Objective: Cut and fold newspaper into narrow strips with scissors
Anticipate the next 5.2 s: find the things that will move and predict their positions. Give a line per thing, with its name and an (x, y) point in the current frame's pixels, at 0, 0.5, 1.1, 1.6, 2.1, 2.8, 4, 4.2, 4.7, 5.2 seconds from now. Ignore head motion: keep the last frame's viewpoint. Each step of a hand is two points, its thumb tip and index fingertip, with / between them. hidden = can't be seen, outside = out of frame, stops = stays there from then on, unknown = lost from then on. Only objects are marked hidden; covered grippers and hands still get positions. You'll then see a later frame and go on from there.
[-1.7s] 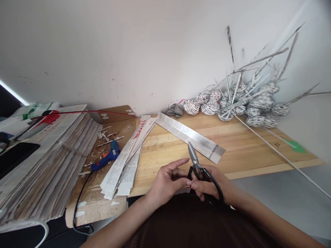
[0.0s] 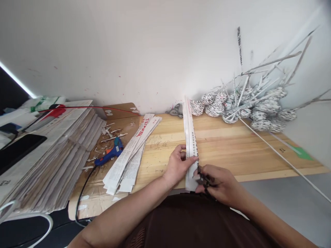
black-handled scissors: (205, 179) (215, 123) (211, 107) (199, 95) (189, 110) (189, 113) (188, 117) (182, 128) (183, 129) (185, 130)
long newspaper strip with black headline: (191, 145) (192, 148) (185, 151) (179, 129) (175, 133) (176, 144) (174, 136) (171, 133) (172, 132) (180, 135)
left hand: (201, 156)/(190, 150) (192, 169)/(186, 152) (183, 179)/(200, 172) (180, 153)/(188, 148) (180, 125)/(173, 121) (181, 128)/(180, 126) (178, 127)/(178, 132) (177, 126)/(174, 126) (179, 129)/(174, 125) (184, 137)/(176, 123)
right hand: (200, 183)/(203, 182) (198, 125)/(204, 126) (195, 108)/(204, 108) (185, 99)/(191, 102) (179, 114)/(183, 114) (181, 117)/(183, 120) (180, 118)/(182, 121) (181, 130)/(185, 130) (181, 125)/(183, 129) (176, 123)/(179, 130)

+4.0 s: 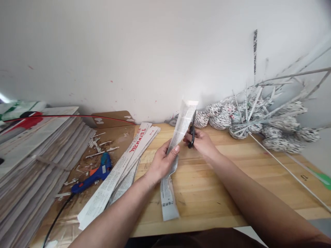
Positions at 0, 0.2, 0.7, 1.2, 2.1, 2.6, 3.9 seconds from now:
black-handled scissors: (192, 132) (183, 144) (184, 146) (187, 149) (194, 158) stops
long newspaper strip with black headline: (173, 153) (169, 150) (171, 149) (182, 154) (181, 155) (180, 165) (180, 179)
left hand: (180, 146)/(180, 151) (178, 144)/(174, 143) (180, 149)/(174, 141) (186, 159)/(177, 138) (183, 151)/(177, 140) (191, 163)/(188, 163) (195, 166)/(192, 169)
right hand: (182, 134)/(184, 136) (182, 147)/(187, 146) (183, 141)/(185, 145) (177, 140)/(181, 149) (183, 133)/(177, 141) (183, 132)/(175, 144) (196, 122)/(187, 128)

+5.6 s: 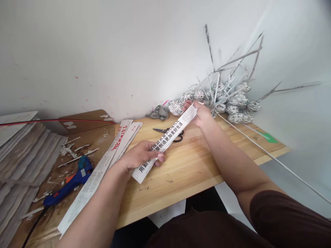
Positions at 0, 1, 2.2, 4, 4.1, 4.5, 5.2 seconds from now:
black-handled scissors: (170, 134) (170, 134) (170, 134) (156, 149) (153, 153) (152, 155) (156, 143)
long newspaper strip with black headline: (168, 139) (141, 118) (123, 129) (102, 131) (102, 131) (108, 129) (116, 126)
left hand: (166, 155)/(164, 157) (90, 126)/(93, 126) (138, 125)/(137, 124) (105, 125)/(110, 126) (105, 126)/(109, 126) (108, 124)/(113, 122) (118, 122)/(121, 122)
right hand: (194, 100)/(187, 101) (178, 107)/(177, 108) (158, 121)/(158, 125) (152, 151)/(153, 158) (152, 153)/(152, 163) (147, 149)/(147, 166) (150, 135)/(150, 154)

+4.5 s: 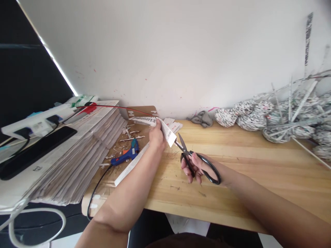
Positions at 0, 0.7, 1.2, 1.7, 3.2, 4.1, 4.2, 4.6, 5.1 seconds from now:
black-handled scissors: (194, 160) (200, 150) (201, 150) (201, 151) (198, 151) (202, 152) stops
long newspaper strip with black headline: (156, 123) (163, 123) (163, 123) (163, 123) (164, 122) (164, 122) (165, 123) (168, 125) (168, 125)
left hand: (158, 119)/(161, 119) (165, 120)/(167, 119) (165, 118)/(167, 120) (165, 117)/(167, 119) (167, 117)/(170, 120) (157, 111)/(162, 113) (158, 112)/(163, 114) (167, 115)/(169, 118) (165, 114)/(168, 117)
right hand: (192, 153)/(184, 168) (197, 140)/(189, 158) (198, 140)/(191, 160) (200, 141)/(196, 161) (192, 145)/(199, 162) (196, 145)/(204, 162) (197, 145)/(202, 162) (199, 142)/(196, 163) (198, 142)/(201, 163)

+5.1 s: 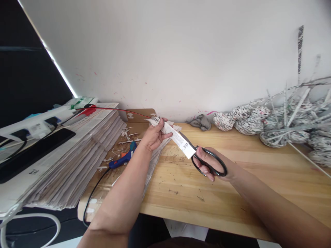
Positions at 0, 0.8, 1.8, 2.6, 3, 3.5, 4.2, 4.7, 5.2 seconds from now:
long newspaper strip with black headline: (167, 128) (171, 131) (174, 133) (162, 128) (171, 132) (172, 132) (172, 131) (177, 135) (182, 139)
left hand: (164, 117)/(167, 120) (163, 117)/(172, 116) (167, 120)/(177, 119) (161, 113)/(165, 119) (166, 117)/(171, 124) (169, 120)/(173, 124) (168, 119)/(172, 123) (173, 122)/(176, 127) (175, 122)/(181, 129)
right hand: (196, 146)/(199, 167) (196, 146)/(196, 167) (195, 147)/(196, 165) (191, 154)/(197, 166) (194, 149)/(196, 167) (193, 148)/(196, 164) (192, 149)/(196, 165) (195, 146)/(197, 165) (194, 146)/(196, 166)

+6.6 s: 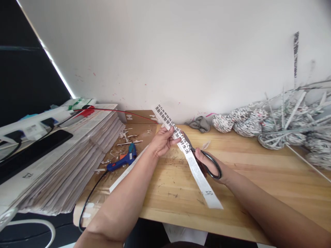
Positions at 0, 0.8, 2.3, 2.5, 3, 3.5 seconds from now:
long newspaper strip with black headline: (186, 149) (188, 151) (192, 166) (193, 166) (188, 165) (187, 171)
left hand: (176, 127)/(176, 129) (178, 129)/(178, 131) (181, 132)/(181, 134) (181, 131)/(180, 134) (172, 125)/(175, 127) (181, 131)/(180, 134)
right hand: (194, 148)/(195, 167) (196, 146)/(195, 168) (194, 147)/(193, 166) (195, 147)/(195, 167) (187, 154)/(197, 166) (193, 148)/(192, 167)

